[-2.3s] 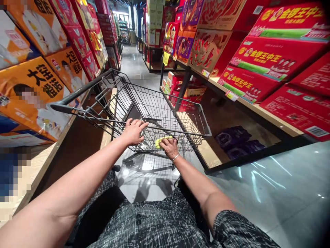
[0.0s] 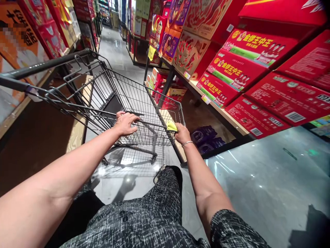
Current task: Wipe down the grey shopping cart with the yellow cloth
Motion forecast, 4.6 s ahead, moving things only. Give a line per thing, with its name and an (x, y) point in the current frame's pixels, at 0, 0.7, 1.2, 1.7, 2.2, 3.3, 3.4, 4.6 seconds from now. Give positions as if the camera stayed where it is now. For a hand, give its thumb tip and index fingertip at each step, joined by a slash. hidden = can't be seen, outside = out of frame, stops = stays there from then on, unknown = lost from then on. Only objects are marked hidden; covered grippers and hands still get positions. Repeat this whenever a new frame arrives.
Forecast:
grey wire shopping cart: (126, 110) (128, 106) (127, 108) (121, 110) (118, 109) (114, 112) (114, 113) (105, 110)
yellow cloth: (172, 127) (142, 158) (147, 151) (144, 147) (164, 124) (124, 163) (126, 153) (103, 142)
left hand: (136, 127)/(139, 122) (130, 130)/(139, 122) (127, 130)/(135, 123) (132, 142)/(140, 134) (130, 143)/(135, 139) (112, 131)/(114, 139) (113, 134)/(115, 139) (86, 130)/(99, 134)
right hand: (178, 133)/(173, 126) (142, 157)/(142, 157) (147, 154)/(144, 152) (150, 147)/(142, 143) (172, 130)/(165, 121) (129, 162)/(123, 161) (130, 153)/(123, 150) (112, 148)/(99, 140)

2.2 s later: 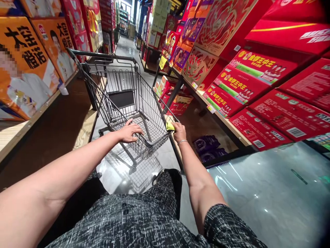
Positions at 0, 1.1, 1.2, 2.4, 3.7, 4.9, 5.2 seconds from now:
grey wire shopping cart: (132, 107) (129, 110) (129, 110) (121, 107) (119, 109) stops
yellow cloth: (170, 126) (129, 158) (133, 148) (116, 134) (123, 151) (143, 131) (148, 121)
left hand: (138, 138)/(143, 136) (125, 125)/(125, 134) (125, 128)/(126, 134) (104, 122)/(112, 128) (97, 116)/(107, 125) (116, 134)/(116, 133) (107, 127)/(108, 132)
right hand: (177, 133)/(171, 124) (134, 157)/(129, 156) (137, 148)/(131, 145) (123, 140)/(113, 132) (118, 160)/(115, 160) (151, 135)/(142, 127) (153, 128)/(150, 116)

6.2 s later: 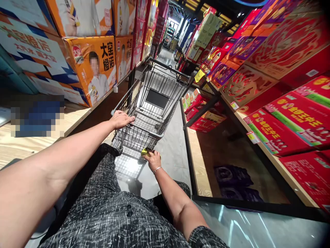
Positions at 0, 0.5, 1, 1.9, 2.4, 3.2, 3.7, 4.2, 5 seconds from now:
grey wire shopping cart: (148, 112) (150, 110) (150, 109) (151, 110) (157, 112) (163, 111) (162, 112) (163, 118) (169, 125)
yellow cloth: (146, 152) (146, 150) (154, 131) (169, 123) (159, 128) (153, 131) (176, 117) (171, 125) (141, 151)
left hand: (135, 117)/(132, 125) (147, 126)/(149, 132) (146, 137)/(149, 132) (153, 141)/(154, 134) (150, 124)/(150, 129) (152, 122)/(152, 130) (141, 120)/(139, 131) (134, 120)/(134, 132) (136, 118)/(136, 129)
right hand: (147, 157)/(141, 156) (147, 154)/(144, 153) (156, 139)/(154, 129) (171, 126)/(165, 126) (165, 138)/(161, 124) (158, 139)/(153, 133) (182, 121)/(178, 115) (176, 130)/(173, 124) (135, 157)/(130, 155)

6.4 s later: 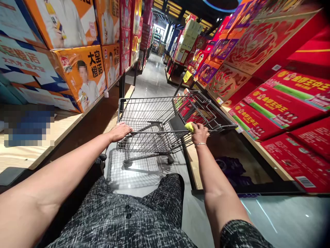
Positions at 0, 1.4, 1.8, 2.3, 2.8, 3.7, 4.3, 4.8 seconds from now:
grey wire shopping cart: (160, 125) (158, 123) (156, 122) (154, 121) (154, 121) (152, 119) stops
yellow cloth: (190, 127) (141, 141) (147, 142) (156, 134) (148, 147) (159, 129) (148, 147) (176, 134)
left hand: (131, 129)/(133, 134) (122, 122)/(124, 121) (139, 127)/(140, 128) (131, 121)/(129, 125) (140, 123)/(140, 126) (145, 122)/(147, 125) (144, 121)/(145, 125) (148, 129)/(148, 123)
right hand: (195, 133)/(191, 124) (141, 145)/(136, 142) (144, 147)/(139, 145) (159, 138)/(155, 134) (143, 150)/(139, 149) (163, 139)/(157, 132) (144, 151)/(140, 149) (178, 141)/(174, 135)

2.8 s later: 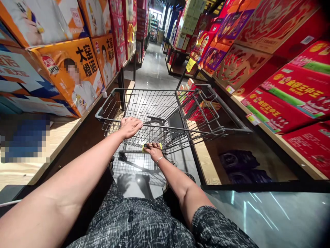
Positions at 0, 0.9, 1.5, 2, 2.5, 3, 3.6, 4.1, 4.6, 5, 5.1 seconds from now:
yellow cloth: (153, 147) (164, 127) (153, 146) (183, 131) (163, 147) (201, 130) (245, 127) (182, 130) (225, 128) (223, 134) (218, 137)
left hand: (142, 123)/(143, 126) (147, 122)/(150, 123) (146, 121)/(147, 124) (151, 129)/(151, 122) (153, 130)/(154, 123) (154, 129)/(154, 124) (155, 129)/(154, 123) (156, 130)/(155, 124) (156, 133)/(156, 123) (154, 128)/(152, 115) (155, 125)/(152, 113)
right hand: (147, 150)/(143, 149) (168, 137)/(162, 131) (150, 151)/(145, 149) (185, 140)/(180, 133) (165, 152)/(160, 149) (201, 143)/(201, 130) (249, 137)/(248, 122) (188, 136)/(179, 127) (237, 135)/(225, 127) (234, 142)/(224, 131) (230, 145)/(220, 133)

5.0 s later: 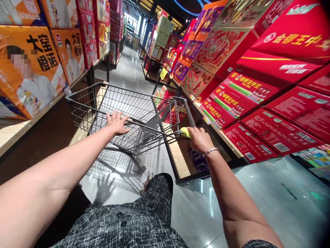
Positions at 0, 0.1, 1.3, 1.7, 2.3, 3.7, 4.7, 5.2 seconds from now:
grey wire shopping cart: (131, 120) (132, 119) (135, 120) (135, 117) hidden (136, 116) (129, 116) (129, 114)
yellow cloth: (186, 132) (182, 134) hidden (161, 127) (117, 156) (149, 132) (165, 128) (154, 128)
left hand: (129, 130)/(128, 118) (130, 127)/(127, 116) (135, 124)/(135, 131) (133, 122)/(139, 125) unknown

